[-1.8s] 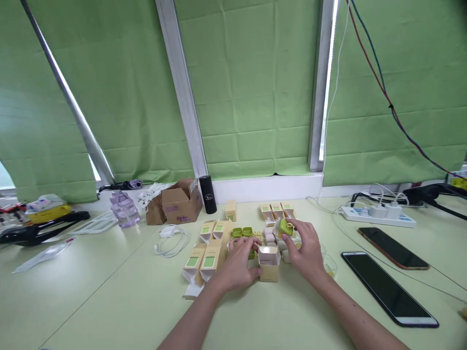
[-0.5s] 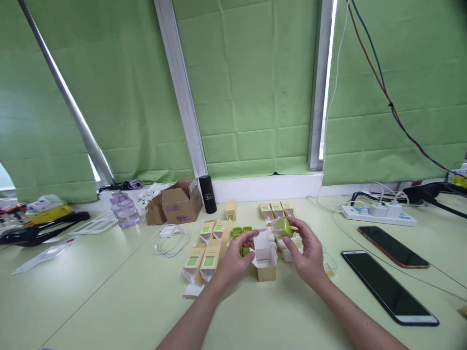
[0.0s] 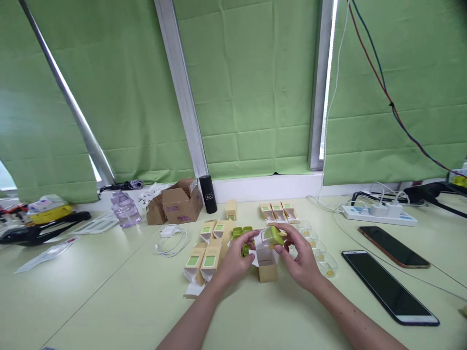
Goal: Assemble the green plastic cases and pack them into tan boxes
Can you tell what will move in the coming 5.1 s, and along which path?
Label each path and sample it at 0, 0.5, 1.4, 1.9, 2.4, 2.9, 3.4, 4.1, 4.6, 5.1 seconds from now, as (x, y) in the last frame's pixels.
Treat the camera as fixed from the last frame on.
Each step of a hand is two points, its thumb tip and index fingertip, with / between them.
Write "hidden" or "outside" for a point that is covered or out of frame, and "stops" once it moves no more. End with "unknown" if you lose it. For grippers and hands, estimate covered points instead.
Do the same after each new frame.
green plastic case with clear lid: (274, 236) (271, 241) (266, 254) (264, 257) (264, 259) stops
left hand: (252, 259)/(259, 233) (252, 259)/(259, 233) (251, 259)/(258, 233) (251, 258)/(258, 233) (251, 258)/(258, 233) (251, 259)/(259, 233) (249, 256)/(260, 234) (259, 252)/(259, 234) (262, 255)/(259, 237) (262, 256)/(258, 238)
right hand: (277, 244)/(274, 228) (274, 248)/(270, 234) (271, 262)/(267, 253) (270, 252)/(268, 260) (268, 254)/(267, 261) (269, 253)/(266, 261) (284, 238)/(276, 235) (279, 245)/(274, 233) (279, 247)/(274, 232) (276, 248)/(274, 233)

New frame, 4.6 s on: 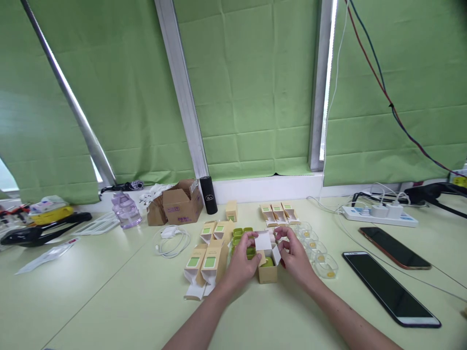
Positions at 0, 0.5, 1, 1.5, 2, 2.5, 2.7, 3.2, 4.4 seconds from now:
left hand: (262, 256)/(259, 238) (262, 257)/(259, 239) (263, 257)/(259, 238) (262, 256)/(258, 239) (260, 255)/(259, 242) (261, 255)/(262, 252) (262, 257)/(262, 252) (251, 257)/(260, 249) (259, 267)/(261, 270)
right hand: (279, 248)/(274, 233) (276, 249)/(274, 234) (270, 250)/(272, 235) (267, 252)/(269, 239) (268, 253)/(270, 244) (269, 251)/(269, 242) (276, 249)/(271, 242) (273, 255)/(272, 252) (274, 267)/(276, 267)

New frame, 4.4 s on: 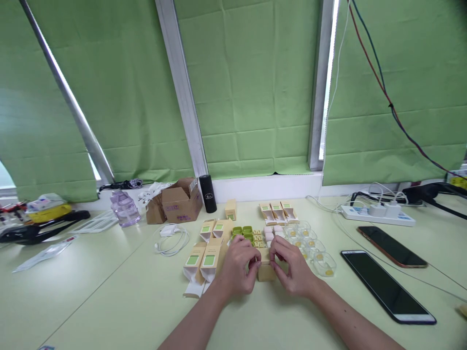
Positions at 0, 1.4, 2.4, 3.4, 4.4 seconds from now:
tan cardboard box: (266, 265) (265, 264) (265, 261) (269, 256) (245, 213)
left hand: (258, 265)/(260, 268) (254, 250)/(259, 247) (251, 247)/(256, 252) (270, 270)/(271, 258) (249, 212)/(247, 205)
right hand: (273, 265)/(275, 265) (275, 271)/(262, 243) (280, 260)/(265, 235) (283, 244)/(275, 237) (278, 247)/(270, 234)

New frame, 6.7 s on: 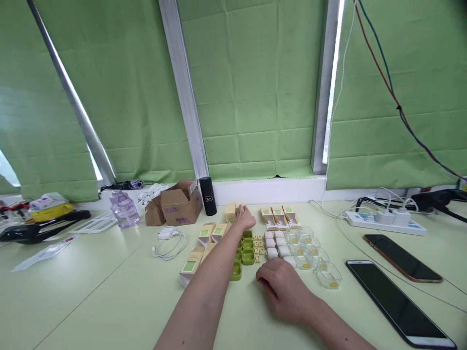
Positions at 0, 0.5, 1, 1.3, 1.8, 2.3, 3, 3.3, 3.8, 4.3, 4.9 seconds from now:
green plastic case base: (236, 272) (236, 272) (236, 272) (236, 272) (237, 271) (240, 275) (264, 258) (263, 254) stops
left hand: (254, 216)/(250, 211) (253, 217)/(252, 206) (235, 253)/(240, 250) (234, 271)/(232, 270) (230, 279)/(230, 280) (229, 279)/(229, 285) (257, 265)/(259, 268) (253, 262)/(257, 248) (257, 261)/(262, 249) (259, 253)/(259, 242) (258, 248)/(260, 253)
right hand: (265, 284)/(263, 290) (265, 284)/(263, 291) (266, 284)/(263, 290) (266, 286)/(264, 291) (267, 285)/(264, 290) (268, 278)/(262, 278) (271, 265)/(263, 248) (271, 260)/(267, 240) (271, 260)/(271, 238) (273, 256)/(270, 238) (270, 260)/(266, 242)

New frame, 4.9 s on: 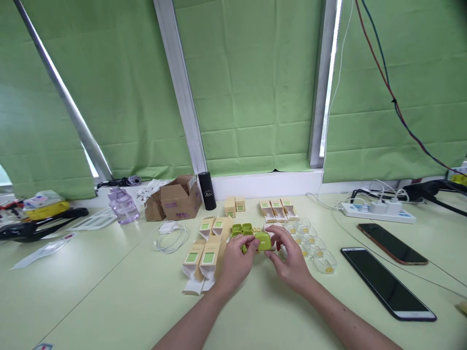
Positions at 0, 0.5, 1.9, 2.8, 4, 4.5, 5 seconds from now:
green plastic case base: (263, 241) (263, 239) (252, 232) (254, 234) (259, 238) stops
small cream plastic insert: hidden hidden (261, 250) hidden (274, 232) (271, 236) (266, 238)
left hand: (258, 238)/(260, 243) (258, 238)/(258, 254) (254, 239)/(250, 222) (255, 241)/(250, 225) (259, 246)/(256, 229) stops
right hand: (269, 249)/(266, 232) (268, 244)/(264, 230) (269, 254)/(261, 252) (265, 257)/(260, 258) (275, 230)/(276, 244) (273, 233)/(272, 241) (270, 238)/(267, 236)

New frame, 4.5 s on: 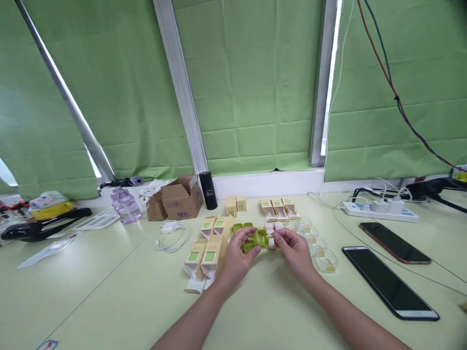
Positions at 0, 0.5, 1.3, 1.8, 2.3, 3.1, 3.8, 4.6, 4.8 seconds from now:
left hand: (262, 246)/(257, 230) (261, 247)/(259, 231) (263, 254)/(264, 236) (264, 255)/(265, 237) (264, 254)/(265, 237) (257, 241)/(258, 237) (260, 242)/(260, 249) stops
right hand: (273, 232)/(272, 240) (270, 237)/(267, 235) (273, 243)/(267, 242) (272, 244)/(266, 246) (271, 246)/(264, 245) (272, 247)/(267, 230) (271, 250)/(264, 235) stops

